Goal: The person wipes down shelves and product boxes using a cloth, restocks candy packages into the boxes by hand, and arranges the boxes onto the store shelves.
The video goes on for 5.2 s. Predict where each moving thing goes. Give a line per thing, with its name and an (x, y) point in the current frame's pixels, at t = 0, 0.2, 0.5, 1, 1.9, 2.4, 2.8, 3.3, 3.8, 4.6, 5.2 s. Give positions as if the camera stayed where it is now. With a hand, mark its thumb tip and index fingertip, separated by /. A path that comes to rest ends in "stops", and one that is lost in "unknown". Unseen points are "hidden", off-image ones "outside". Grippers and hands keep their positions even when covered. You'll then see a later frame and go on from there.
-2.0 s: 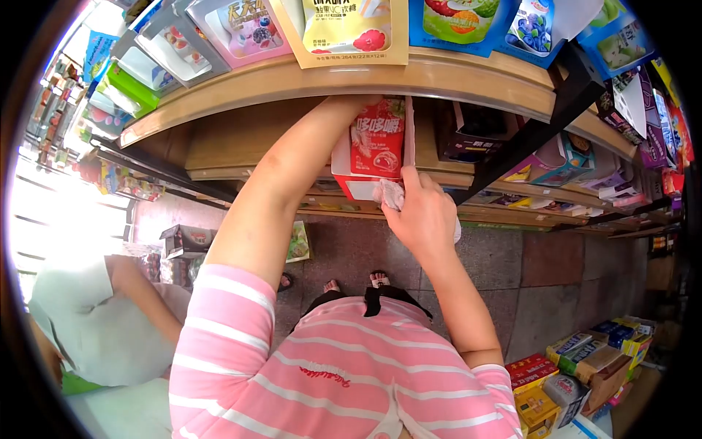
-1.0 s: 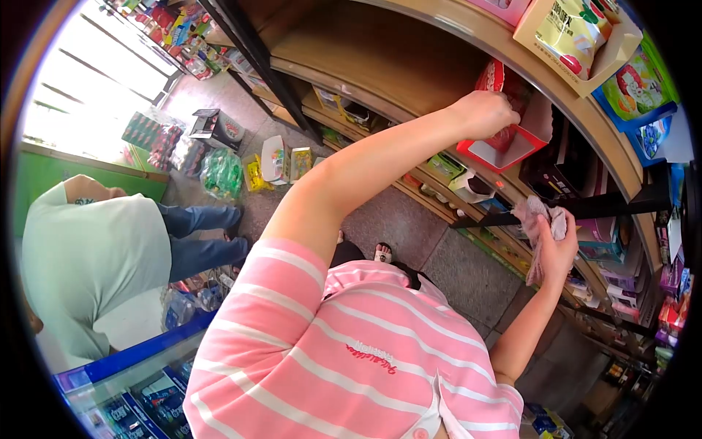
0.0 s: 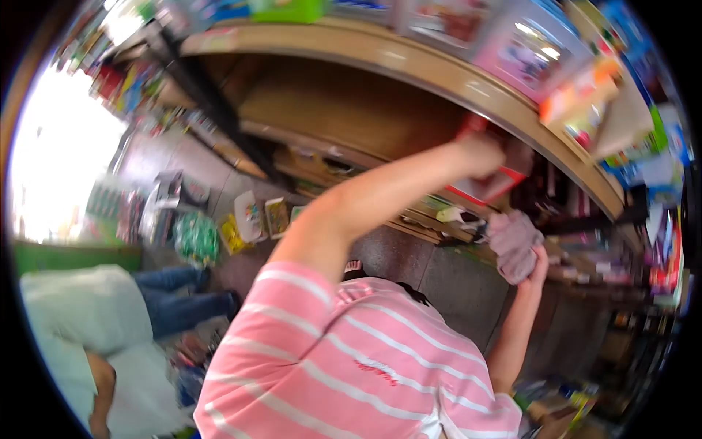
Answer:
red and white display box: (491, 167) (454, 163) (406, 144) (400, 146) (396, 150) (386, 136) (390, 130) (401, 127) (412, 131) stops
pale pink cloth: (513, 244) (505, 242) (489, 169) (468, 163) (479, 173) (485, 178) (509, 235) (491, 210) (487, 189) (507, 256) (529, 295)
left hand: (482, 169)/(480, 167) (457, 159)/(451, 155) (415, 156)/(412, 152) (408, 172)/(410, 170) (395, 171)/(394, 161) (392, 153)/(382, 147) (392, 151)/(387, 139) (418, 164)/(418, 148) (432, 172)/(446, 152) (518, 221)/(530, 211) (547, 199)/(549, 192)
right hand: (535, 243)/(525, 230) (520, 239)/(520, 229) (471, 193)/(482, 173) (461, 171)/(454, 163) (493, 135)/(492, 124) (488, 199)/(488, 184) (527, 229)/(509, 222) (513, 194)/(498, 189) (465, 200)/(489, 184) (510, 266)/(513, 255) (539, 294)/(545, 285)

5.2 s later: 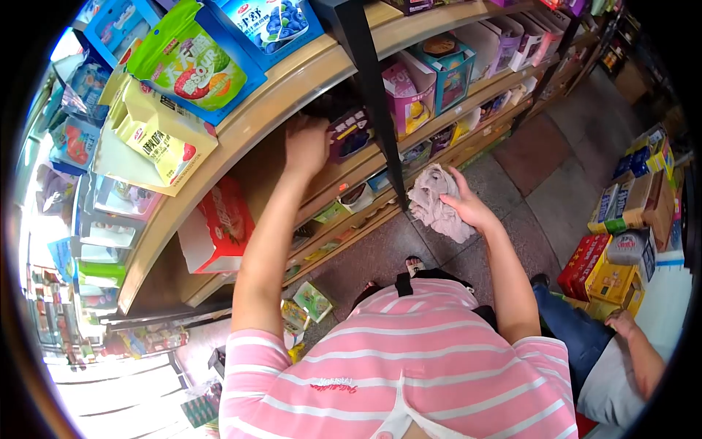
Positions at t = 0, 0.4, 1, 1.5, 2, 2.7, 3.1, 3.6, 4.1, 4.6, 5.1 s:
pale pink cloth: (439, 202) (419, 192) (373, 180) (390, 193) (438, 211) (448, 190) (400, 180) (412, 192) (366, 172) (437, 218) (468, 168)
purple display box: (343, 127) (317, 161) (321, 162) (315, 159) stops
purple grape candy pouch: hidden (316, 158) (324, 155) (270, 231) (389, 220) (386, 197) (373, 213) (390, 215) (406, 215) (415, 201) (403, 159)
left hand: (329, 135)/(323, 129) (309, 208)/(304, 206) (308, 163)/(312, 159) (292, 213)/(285, 217) (394, 199)/(402, 184) (355, 188)/(377, 187) (361, 194)/(394, 188) (372, 213)/(390, 213) (375, 196)/(376, 192) (407, 184)/(402, 186) (413, 163)/(420, 172)
right hand: (442, 193)/(451, 171) (426, 184)/(417, 173) (357, 206)/(381, 174) (388, 191)/(398, 172) (418, 228)/(417, 206) (427, 204)/(458, 182) (391, 225)/(383, 190) (416, 219)/(409, 190) (421, 206)/(400, 197) (450, 210)/(445, 192) (486, 169)/(473, 152)

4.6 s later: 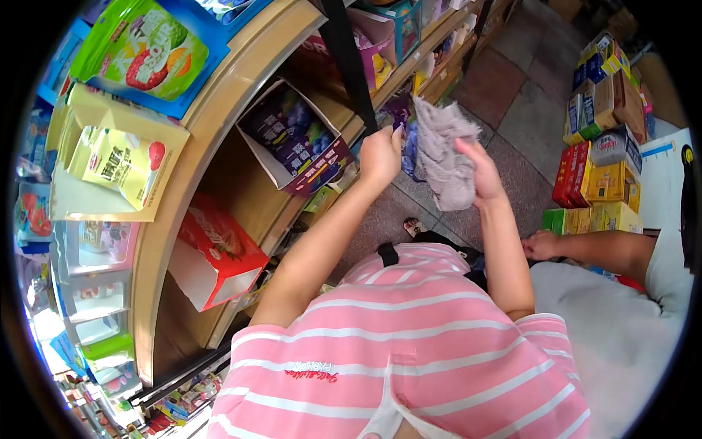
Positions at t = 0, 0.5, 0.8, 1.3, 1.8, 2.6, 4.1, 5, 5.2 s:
pale pink cloth: (445, 151) (458, 96) (422, 80) (471, 101) (358, 161) (295, 389) (351, 347) hidden hidden
purple grape candy pouch: (410, 148) (388, 106) (407, 138) (442, 102) (398, 194) (330, 375) (373, 379) (393, 302) (363, 300)
left hand: (399, 132)/(392, 137) (401, 107)/(411, 113) (409, 94)/(420, 89) (417, 98)/(422, 112) (348, 194)/(359, 187) (307, 386)/(295, 370) (364, 389)/(370, 380) (366, 306)/(367, 292) (344, 308)/(339, 296)
right hand: (458, 138)/(443, 125) (477, 91)/(457, 80) (427, 115)/(420, 85) (460, 81)/(445, 73) (397, 178)/(383, 169) (329, 389)/(304, 390) (340, 353)/(339, 347) unknown

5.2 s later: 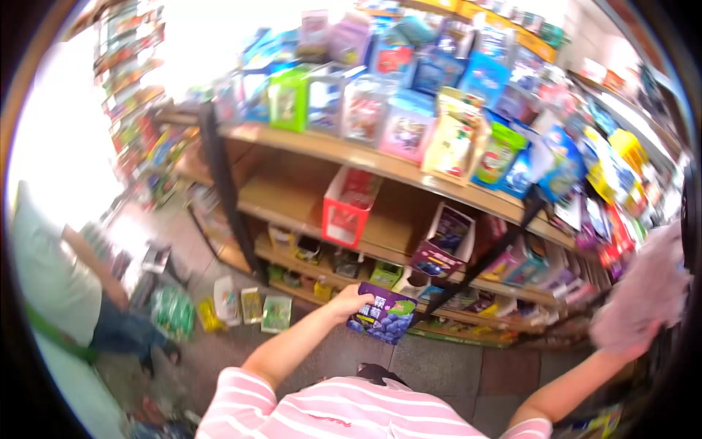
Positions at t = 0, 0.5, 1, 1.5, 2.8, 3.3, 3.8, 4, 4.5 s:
pale pink cloth: (645, 291) (317, 268) (292, 306) (359, 308) (456, 297) (452, 216) (434, 236) (436, 238) (432, 243)
purple grape candy pouch: (382, 313) (288, 304) (286, 337) (323, 298) (393, 249) (438, 270) (440, 279) stops
left hand: (373, 302)/(378, 297) (277, 301)/(275, 295) (297, 335)/(296, 324) (296, 302)/(300, 299) (381, 247)/(383, 245) (430, 249)/(434, 247) (435, 265)/(432, 264) stops
right hand: (622, 271)/(597, 256) (331, 297)/(316, 269) (309, 328)/(290, 312) (345, 280)/(325, 285) (457, 293)/(465, 287) (463, 221)/(459, 205) (436, 239)/(428, 232) (436, 236)/(431, 231) (427, 259)/(417, 249)

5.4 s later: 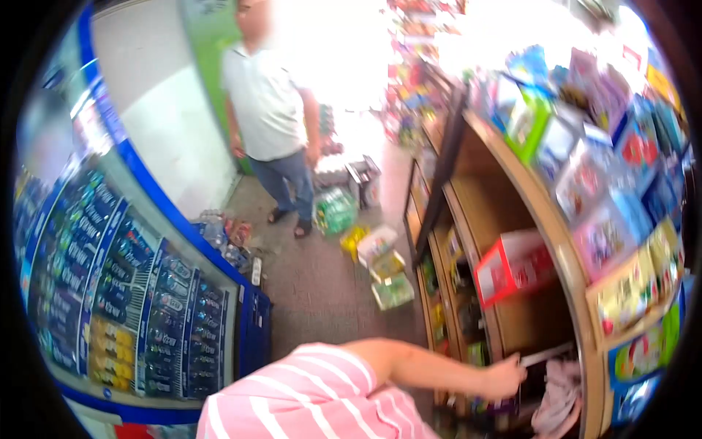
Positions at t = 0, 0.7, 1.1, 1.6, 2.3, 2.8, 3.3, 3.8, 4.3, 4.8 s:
pale pink cloth: (557, 395) outside (504, 412) (495, 416) outside outside (501, 436) (529, 385) (534, 390) (538, 394)
purple display box: (532, 390) (547, 386) (543, 383) (540, 390) (538, 381) (540, 379) (541, 361) (535, 335) (533, 338) (530, 317)
purple grape candy pouch: hidden (510, 396) (548, 364) (535, 379) (543, 321) stops
left hand: (498, 395)/(501, 386) (519, 374)/(523, 375) (553, 353)/(554, 340) (534, 369)/(550, 340) (506, 379)/(517, 376) (507, 379)/(505, 375) (517, 367)/(515, 361) (517, 339)/(519, 338) (517, 342)/(516, 342) (509, 323)/(511, 321)
right hand: (569, 378)/(576, 366) outside/(533, 423) (497, 425)/(523, 409) (492, 426)/(517, 417) outside outside (511, 437)/(523, 430) (508, 384)/(524, 379) (580, 361)/(591, 358) (521, 402)/(524, 398)

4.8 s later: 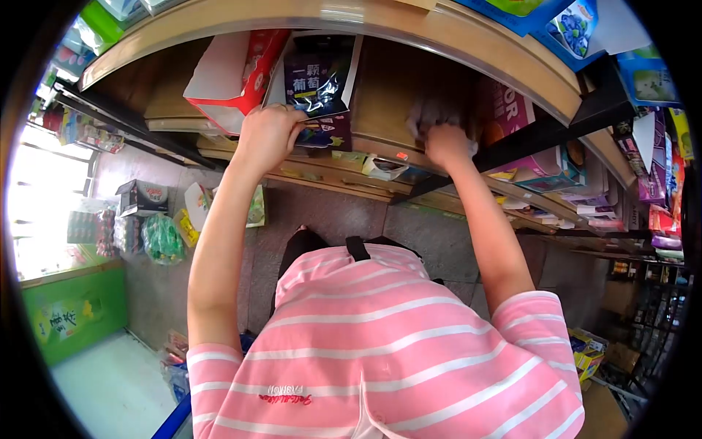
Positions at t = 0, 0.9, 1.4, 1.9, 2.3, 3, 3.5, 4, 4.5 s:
pale pink cloth: (437, 119) (398, 97) (464, 189) (494, 208) (464, 207) (423, 205) (442, 224) (433, 210) (429, 208)
purple display box: (316, 90) (324, 96) (343, 86) (352, 85) stops
left hand: (299, 125)/(299, 121) (295, 130)/(298, 127) (329, 113)/(326, 107) (371, 123)/(386, 106) (440, 197)/(442, 185) (435, 137)/(442, 138) (417, 159)/(434, 165) (450, 185)/(451, 185) (459, 182)/(458, 182)
right hand: (432, 143)/(430, 136) (387, 106)/(377, 94) (488, 188)/(476, 172) (526, 214)/(516, 193) (501, 221)/(489, 196) (445, 244)/(441, 226) (484, 249)/(475, 228) (441, 251)/(440, 241) (438, 232)/(438, 228)

